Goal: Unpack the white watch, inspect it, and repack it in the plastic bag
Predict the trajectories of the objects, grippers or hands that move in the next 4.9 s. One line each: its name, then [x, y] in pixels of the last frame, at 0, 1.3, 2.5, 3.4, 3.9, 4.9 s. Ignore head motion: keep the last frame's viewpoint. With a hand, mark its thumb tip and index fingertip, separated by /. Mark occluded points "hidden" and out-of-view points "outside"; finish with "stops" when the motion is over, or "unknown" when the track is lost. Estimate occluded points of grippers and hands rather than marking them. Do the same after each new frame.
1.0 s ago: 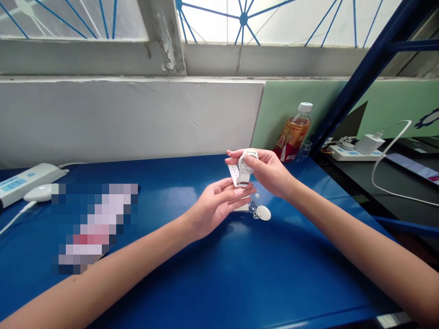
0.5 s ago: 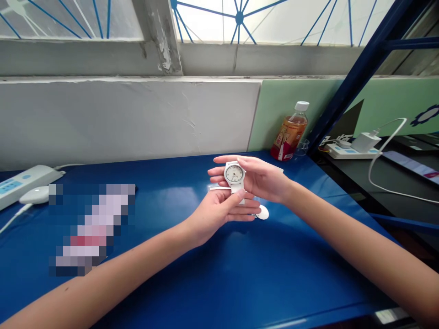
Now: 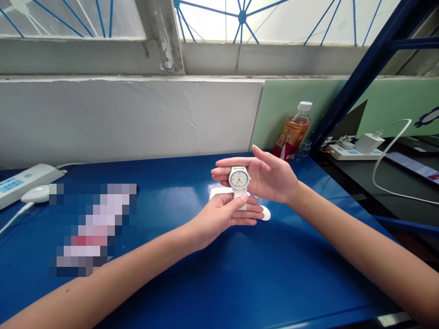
white wristwatch: [239, 180] [239, 178] [255, 188] [253, 193] [251, 194] [249, 194]
clear plastic bag with card and round tag: [219, 191] [219, 191] [235, 200] stops
left hand: [254, 194]/[260, 204] [252, 190]/[255, 201] [241, 213]/[238, 182] [241, 209]/[238, 191] [241, 211]/[241, 189] [241, 210]/[242, 189]
right hand: [250, 146]/[222, 165] [257, 136]/[223, 164] [270, 194]/[259, 182] [265, 200]/[254, 195] [260, 197]/[253, 195] [255, 194]/[250, 194]

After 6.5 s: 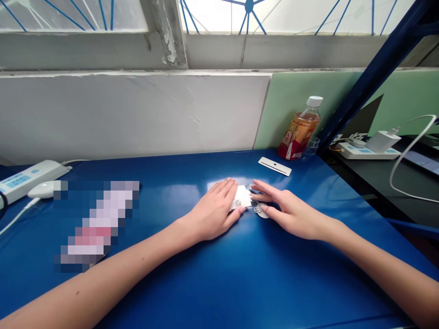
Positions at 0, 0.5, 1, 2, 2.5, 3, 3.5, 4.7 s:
white wristwatch: hidden hidden hidden hidden hidden hidden [257, 182] [251, 200]
clear plastic bag with card and round tag: [240, 196] [240, 198] [240, 198] [240, 198] [240, 198] [244, 198] [254, 185] [254, 208]
left hand: [245, 209]/[241, 187] [245, 210]/[240, 187] [245, 209]/[239, 187] [245, 210]/[240, 187] [245, 213]/[239, 187] [247, 212]/[247, 188] [242, 207]/[240, 180] [246, 231]/[246, 187]
right hand: [263, 207]/[250, 179] [266, 192]/[256, 184] [255, 217]/[245, 191] [247, 236]/[243, 192] [251, 213]/[244, 192] [264, 194]/[249, 185] [275, 181]/[270, 181] [263, 211]/[253, 184]

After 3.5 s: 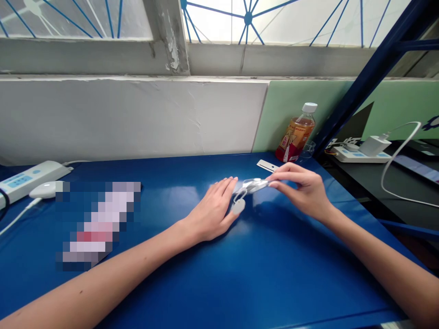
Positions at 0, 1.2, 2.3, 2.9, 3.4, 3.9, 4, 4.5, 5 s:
white wristwatch: [255, 184] [250, 201] [246, 200] [247, 200] [247, 200] [246, 200] [247, 200] [246, 198] [244, 195]
clear plastic bag with card and round tag: [252, 186] [252, 209] [248, 207] [248, 207] [248, 207] [248, 206] [248, 206] [248, 206] [242, 200]
left hand: [241, 207]/[239, 182] [245, 231]/[245, 189] [245, 228]/[241, 187] [244, 227]/[242, 187] [244, 227]/[241, 186] [244, 227]/[241, 187] [244, 227]/[240, 187] [238, 224]/[241, 185] [241, 212]/[240, 187]
right hand: [273, 182]/[267, 183] [261, 211]/[252, 186] [260, 226]/[250, 185] [260, 226]/[251, 184] [260, 226]/[251, 184] [259, 226]/[250, 184] [259, 226]/[250, 184] [260, 220]/[249, 185] [259, 207]/[257, 200]

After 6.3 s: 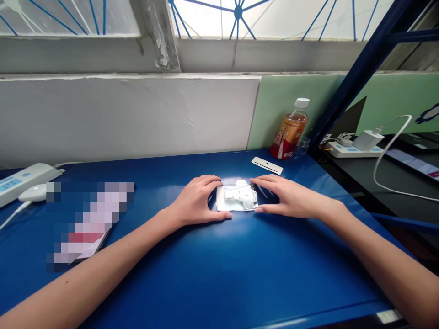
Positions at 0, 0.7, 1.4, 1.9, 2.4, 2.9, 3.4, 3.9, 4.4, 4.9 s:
left hand: [231, 218]/[224, 185] [230, 216]/[227, 186] [231, 217]/[229, 187] [225, 201]/[228, 193] [230, 214]/[232, 184] [233, 219]/[230, 194] [230, 214]/[233, 185] [239, 215]/[239, 190] [238, 213]/[239, 191] [232, 210]/[236, 191]
right hand: [258, 211]/[250, 181] [259, 212]/[250, 181] [258, 217]/[248, 181] [256, 201]/[244, 191] [254, 187]/[250, 188] [249, 214]/[242, 187] [250, 208]/[244, 186] [244, 203]/[243, 189] [252, 196]/[239, 182] [257, 193]/[247, 194]

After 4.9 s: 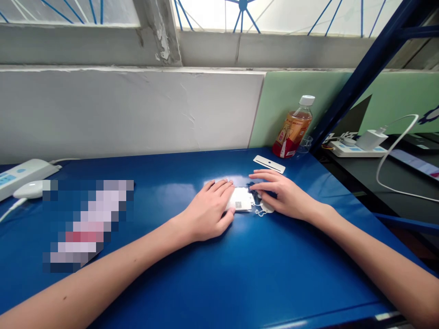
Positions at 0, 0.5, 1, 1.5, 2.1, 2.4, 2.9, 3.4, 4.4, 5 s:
white wristwatch: hidden hidden [249, 194] [256, 191] [257, 187] [268, 184] [268, 181] [280, 177] [233, 168] [233, 169]
clear plastic bag with card and round tag: [239, 199] [237, 199] [236, 198] [235, 195] [234, 198] [235, 198] [235, 198] [235, 200] [212, 185] [212, 185]
left hand: [234, 209]/[238, 190] [240, 214]/[234, 187] [240, 212]/[235, 190] [238, 207]/[233, 185] [236, 209]/[233, 190] [238, 210]/[234, 191] [238, 211]/[234, 191] [239, 214]/[233, 188] [243, 186]/[254, 199] [241, 183]/[253, 197]
right hand: [260, 192]/[249, 193] [255, 202]/[247, 190] [251, 203]/[245, 198] [264, 197]/[258, 187] [262, 190]/[254, 185] [262, 190]/[266, 184] [264, 175]/[256, 184] [279, 156]/[272, 160] [232, 148]/[212, 150] [233, 148]/[210, 156]

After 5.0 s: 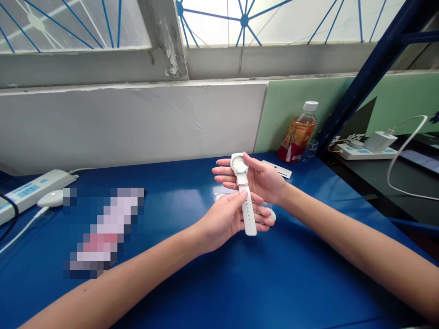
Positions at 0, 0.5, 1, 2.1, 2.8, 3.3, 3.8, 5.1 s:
left hand: [250, 189]/[263, 203] [249, 183]/[263, 202] [250, 188]/[264, 204] [252, 190]/[269, 207] [252, 190]/[265, 201] [252, 186]/[259, 196] [255, 189]/[268, 201] [258, 197]/[269, 201]
right hand: [241, 155]/[219, 163] [241, 148]/[217, 162] [242, 149]/[218, 156] [246, 145]/[221, 160] [245, 145]/[221, 160] [244, 150]/[223, 159] [238, 149]/[224, 160] [243, 154]/[222, 156]

